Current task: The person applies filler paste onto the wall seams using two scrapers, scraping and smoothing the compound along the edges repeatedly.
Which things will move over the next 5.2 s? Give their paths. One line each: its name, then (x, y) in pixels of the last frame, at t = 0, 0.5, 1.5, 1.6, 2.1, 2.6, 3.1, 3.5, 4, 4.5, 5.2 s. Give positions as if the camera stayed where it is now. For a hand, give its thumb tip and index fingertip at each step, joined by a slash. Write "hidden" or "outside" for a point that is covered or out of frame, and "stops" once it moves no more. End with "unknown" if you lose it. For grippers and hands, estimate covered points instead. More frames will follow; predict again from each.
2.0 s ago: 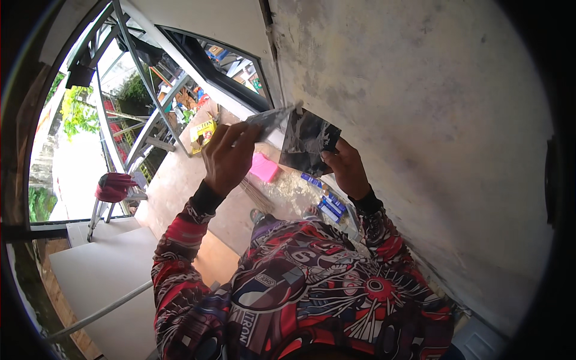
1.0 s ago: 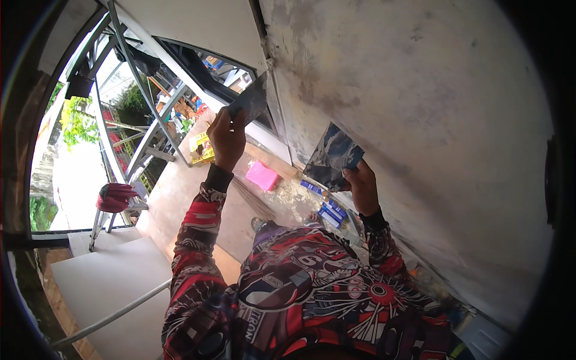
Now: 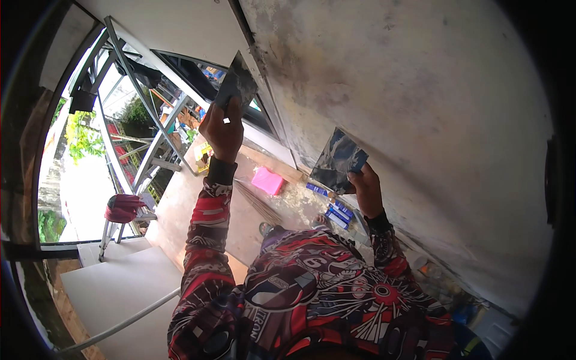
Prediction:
flat metal scraper blade: (236, 85) (250, 99) (225, 41) (221, 35) (235, 88) (242, 30) (263, 139) (266, 143) (267, 153) (296, 184) (312, 168)
flat metal scraper blade: (338, 161) (337, 162) (336, 162) (336, 161) (338, 162) (331, 165) (299, 156) (306, 166) (311, 152) (326, 141) (344, 198)
left hand: (236, 97)/(231, 106) (244, 109)/(240, 110) (212, 42)/(199, 45) (208, 40)/(193, 44) (223, 92)/(226, 86) (225, 32)/(226, 28) (256, 119)/(272, 119) (260, 132)/(264, 137) (255, 168)/(256, 162) (288, 193)/(287, 193) (300, 176)/(302, 168)
right hand: (350, 174)/(346, 160) (350, 173)/(343, 162) (348, 174)/(342, 163) (348, 174)/(342, 163) (349, 175)/(344, 161) (338, 182)/(341, 164) (302, 170)/(306, 147) (314, 181)/(319, 157) (325, 165)/(322, 147) (343, 155)/(338, 152) (351, 187)/(355, 185)

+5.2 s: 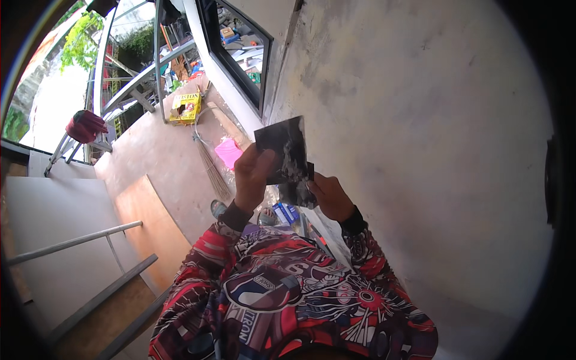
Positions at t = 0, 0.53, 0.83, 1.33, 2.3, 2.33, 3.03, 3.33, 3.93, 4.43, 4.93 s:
flat metal scraper blade: (282, 149) (284, 48) (293, 45) (309, 47) (312, 43) (317, 50) (306, 46) (308, 46) (309, 43) (299, 61) (313, 64)
flat metal scraper blade: (298, 191) (329, 179) (334, 184) (336, 191) stops
left hand: (269, 152)/(273, 146) (285, 71)/(281, 52) (296, 69)/(293, 48) (307, 75)/(308, 49) (310, 74)/(310, 49) (312, 77)/(313, 52) (305, 71)/(303, 47) (310, 74)/(304, 47) (309, 71)/(304, 46) (301, 80)/(296, 61) (308, 85)/(307, 65)
right hand: (309, 183)/(312, 183) (344, 187)/(348, 194) (348, 191)/(350, 196) (348, 199)/(353, 200) (347, 197)/(346, 193) stops

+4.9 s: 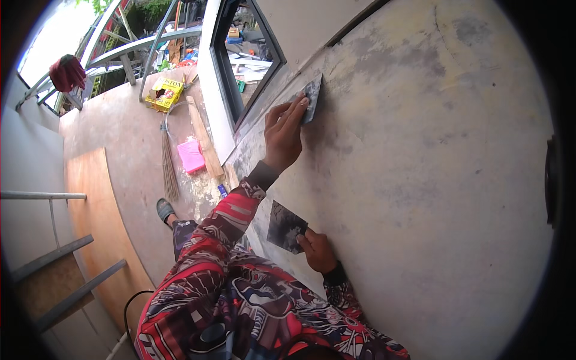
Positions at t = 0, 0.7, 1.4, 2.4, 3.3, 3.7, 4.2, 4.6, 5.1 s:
flat metal scraper blade: (310, 98) (316, 74) (177, 169) (170, 136) (240, 186) (250, 278) (204, 336) (169, 343) (136, 355)
flat metal scraper blade: (287, 228) (287, 227) (263, 215) (196, 161) (206, 208) (222, 281) (185, 323) (153, 327) (128, 339)
left hand: (296, 117)/(305, 97) (305, 104)/(312, 79) (176, 167)/(179, 164) (168, 127)/(173, 128) (211, 192)/(219, 193) (223, 264)/(232, 264) unknown
right hand: (299, 237)/(298, 231) (299, 235)/(296, 226) (273, 224)/(270, 222) (196, 176)/(197, 172) (208, 228)/(213, 213) (217, 290)/(221, 282) (173, 327)/(180, 323) (141, 327)/(149, 326) (117, 335)/(123, 336)

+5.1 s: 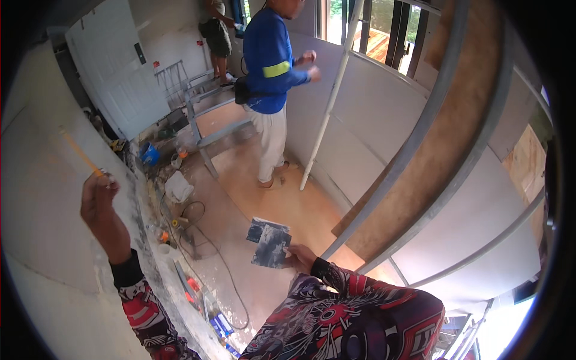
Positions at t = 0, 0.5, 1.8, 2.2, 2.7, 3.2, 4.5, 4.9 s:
flat metal scraper blade: (262, 229) (285, 175) (226, 207) (205, 243) (212, 267) (239, 302) (217, 337) (240, 325)
flat metal scraper blade: (271, 247) (292, 193) (250, 217) (239, 235) (237, 234) (232, 276) (240, 293) (219, 292)
yellow pencil: (83, 155) (218, 80) hidden hidden hidden hidden hidden hidden
left hand: (101, 181)/(105, 174) (220, 96)/(222, 97) (221, 219)/(227, 216) (211, 249)/(210, 246) (220, 275)/(216, 273) (252, 310)/(245, 307) (218, 347)/(213, 341) (241, 332)/(236, 328)
right hand: (284, 247)/(277, 247) (305, 193)/(298, 192) (262, 204)/(254, 210) (246, 219)/(240, 225) (249, 222)/(239, 226) (242, 264)/(232, 269) (246, 287)/(236, 287) (225, 281)/(221, 287)

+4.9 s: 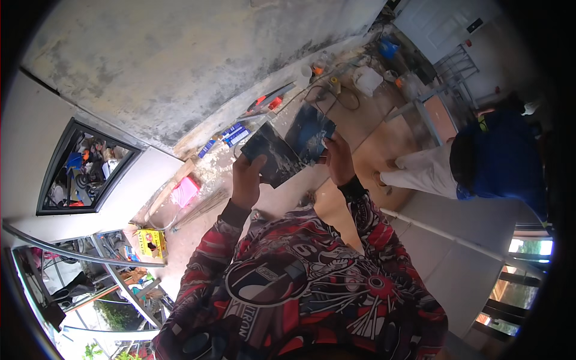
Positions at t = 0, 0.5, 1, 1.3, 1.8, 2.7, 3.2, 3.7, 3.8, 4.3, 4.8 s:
flat metal scraper blade: (273, 156) (275, 146) (261, 135) (269, 156) (255, 130) (244, 153) (224, 163) (149, 159) (139, 150) (69, 139) (54, 113)
flat metal scraper blade: (310, 133) (299, 143) (313, 137) (306, 126) (300, 163) (270, 125) (228, 125) (174, 102) (161, 99) (147, 81) (171, 75)
left hand: (264, 158)/(267, 152) (267, 148)/(270, 141) (253, 137)/(256, 136) (258, 155)/(261, 150) (246, 133)/(248, 126) (240, 162)/(241, 149) (223, 176)/(221, 164) (151, 164)/(150, 160) (142, 155)/(140, 153) (66, 146)/(63, 147) (47, 122)/(44, 121)
right hand: (323, 139)/(314, 135) (301, 145)/(306, 147) (324, 138)/(323, 141) (322, 128)/(316, 123) (307, 154)/(312, 155) (288, 125)/(285, 124) (245, 118)/(239, 118) (186, 93)/(178, 91) (172, 93)/(163, 88) (155, 71)/(148, 74) (178, 68)/(173, 68)

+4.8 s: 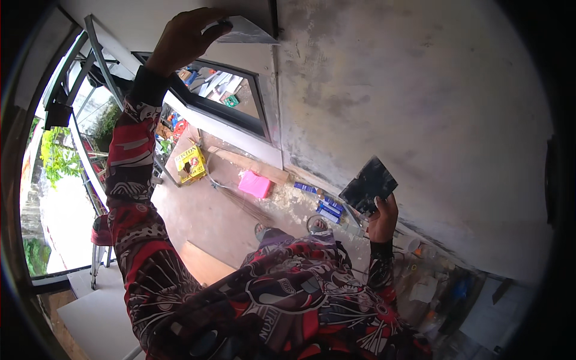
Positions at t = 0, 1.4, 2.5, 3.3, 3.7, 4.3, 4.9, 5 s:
flat metal scraper blade: (245, 31) (262, 85) (305, 185) (302, 148) (280, 50) (287, 48) stops
flat metal scraper blade: (368, 186) (356, 198) (354, 150) (361, 172) (376, 182) stops
left hand: (223, 28)/(223, 18) (250, 86)/(250, 79) (303, 188)/(299, 180) (294, 150)/(293, 136) (289, 80)/(279, 54) (301, 74)/(289, 45) (300, 76)/(296, 44) (300, 75)/(294, 44)
right hand: (379, 197)/(377, 183) (365, 208)/(369, 193) (364, 165)/(360, 153) (372, 174)/(369, 174) (386, 184)/(384, 183) stops

